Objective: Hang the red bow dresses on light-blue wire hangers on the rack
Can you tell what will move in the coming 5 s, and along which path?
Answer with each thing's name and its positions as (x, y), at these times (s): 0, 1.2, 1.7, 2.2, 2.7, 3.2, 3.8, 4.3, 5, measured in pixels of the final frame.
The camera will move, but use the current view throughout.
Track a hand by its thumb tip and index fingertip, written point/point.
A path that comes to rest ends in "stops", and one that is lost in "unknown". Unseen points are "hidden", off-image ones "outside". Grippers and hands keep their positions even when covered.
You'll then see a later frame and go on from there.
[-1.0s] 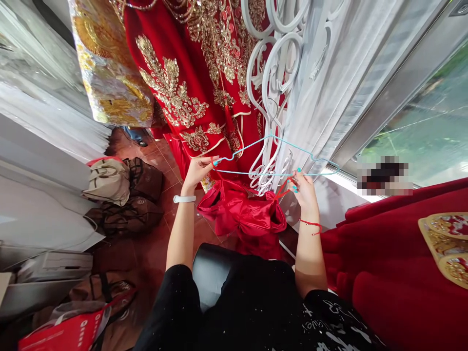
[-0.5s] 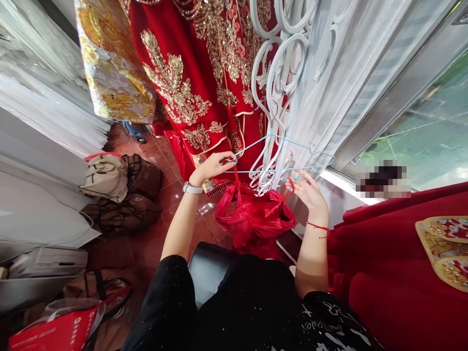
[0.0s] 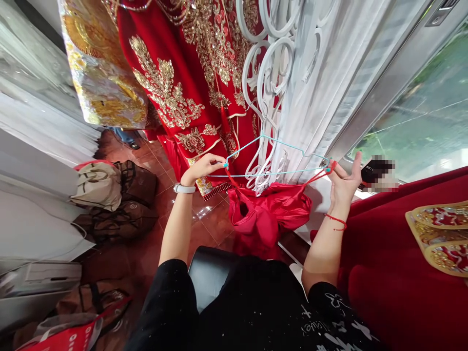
red bow dress: (263, 216) (255, 222) (252, 221) (256, 217) (259, 214) (253, 216) (251, 218) (252, 216) (260, 213)
left hand: (229, 165)/(226, 169) (219, 240)/(207, 245) (196, 194)/(199, 184) (225, 170)/(223, 150) (228, 173)/(230, 168) (226, 170)/(224, 170) (230, 168)/(225, 169) (237, 164)/(231, 168) (230, 165)/(232, 162)
right hand: (324, 165)/(355, 152) (236, 189)/(236, 179) (231, 180)/(228, 179) (230, 179)/(228, 179) (232, 187)/(246, 182) (227, 176)/(227, 180) (224, 177)/(222, 180) (237, 186)/(236, 188) unknown

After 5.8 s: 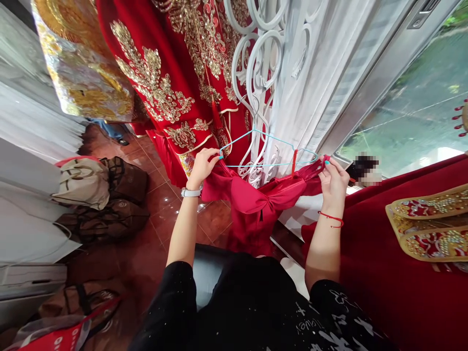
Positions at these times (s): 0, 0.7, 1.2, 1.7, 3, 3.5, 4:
red bow dress: (257, 205) (256, 202) (254, 203) (254, 203) (244, 204) (254, 200) (259, 199)
left hand: (220, 156)/(223, 157) (220, 159)/(224, 158) (218, 158)/(222, 158) (221, 158)/(223, 156) (219, 160)/(215, 161) (236, 159)/(238, 148) (292, 163)/(286, 166)
right hand: (323, 163)/(324, 159) (300, 150)/(300, 146) (298, 154)/(300, 150) (298, 156)/(299, 156) (220, 165)/(219, 166) (311, 161)/(317, 154) (310, 168)/(310, 169)

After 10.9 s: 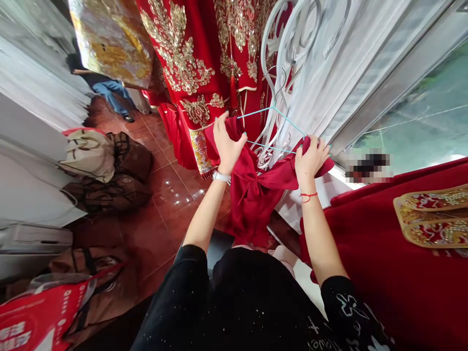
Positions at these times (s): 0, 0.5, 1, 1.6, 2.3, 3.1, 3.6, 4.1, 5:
red bow dress: (256, 190) (260, 187) (262, 178) (256, 199) (255, 206) (257, 207) (253, 208) (249, 204) (252, 202)
light-blue wire hanger: (271, 130) (273, 130) (273, 133) (272, 129) (272, 129) (272, 129) (272, 129) (272, 129) (284, 140)
left hand: (248, 131)/(241, 114) (230, 130)/(229, 125) (212, 120)/(210, 115) (210, 156)/(213, 152) (220, 176)/(224, 175) (227, 184)/(222, 172) (220, 182)/(218, 182) (217, 174)/(220, 175) (228, 144)/(225, 145)
right hand: (300, 147)/(305, 137) (316, 141)/(312, 134) (333, 140)/(320, 135) (315, 168)/(311, 168) (301, 168)/(300, 165) unknown

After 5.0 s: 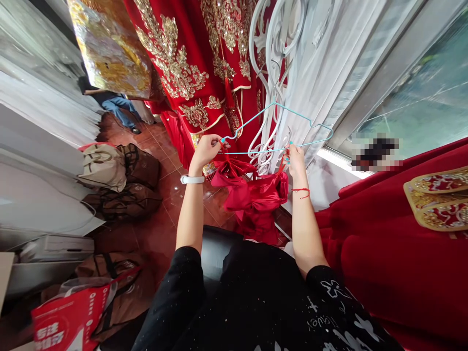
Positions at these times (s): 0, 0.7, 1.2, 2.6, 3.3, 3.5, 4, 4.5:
red bow dress: (256, 198) (263, 197) (278, 197) (261, 194) (259, 197) (258, 196) (255, 191) (253, 189)
left hand: (227, 142)/(224, 144) (237, 140)/(238, 142) (234, 137)/(236, 142) (238, 185)/(242, 182) (231, 181)/(229, 179) (225, 168)/(224, 166) (207, 144)/(209, 141) (207, 142)/(210, 139)
right hand: (287, 139)/(286, 148) (308, 143)/(312, 146) (349, 144)/(401, 113) (248, 151)/(246, 147) (240, 146)/(238, 150) stops

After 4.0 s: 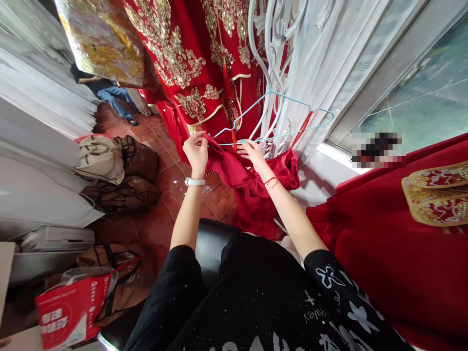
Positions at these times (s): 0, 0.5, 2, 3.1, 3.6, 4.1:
red bow dress: (252, 185) (251, 183) (260, 198) (266, 188) stops
left hand: (204, 137)/(206, 133) (204, 135)/(207, 131) (283, 162)/(298, 156) (296, 147)/(300, 147) (297, 150)/(300, 151) (293, 147)/(301, 143)
right hand: (239, 137)/(237, 143) (240, 138)/(238, 143) (294, 176)/(296, 174) (322, 167)/(324, 164) unknown

